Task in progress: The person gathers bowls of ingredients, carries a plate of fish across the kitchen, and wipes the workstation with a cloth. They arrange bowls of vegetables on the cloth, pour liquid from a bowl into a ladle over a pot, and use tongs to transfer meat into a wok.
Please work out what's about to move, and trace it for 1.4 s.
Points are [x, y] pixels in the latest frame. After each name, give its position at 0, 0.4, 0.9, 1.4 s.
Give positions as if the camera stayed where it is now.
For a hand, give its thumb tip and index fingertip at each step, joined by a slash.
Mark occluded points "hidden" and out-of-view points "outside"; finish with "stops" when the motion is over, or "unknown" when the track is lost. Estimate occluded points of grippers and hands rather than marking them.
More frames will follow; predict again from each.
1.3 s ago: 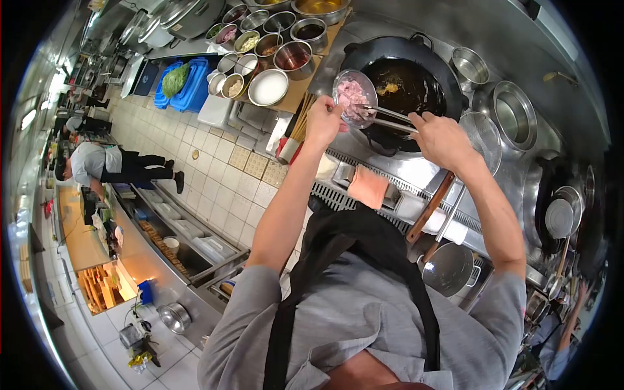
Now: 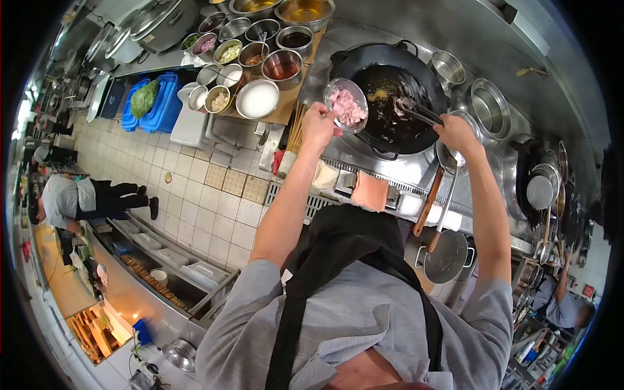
metal tongs: [422, 114] [389, 119] [423, 112] [403, 119]
right hand: [440, 126]/[444, 121] [420, 134]/[421, 123] [446, 130]/[447, 123] [425, 136]/[430, 126]

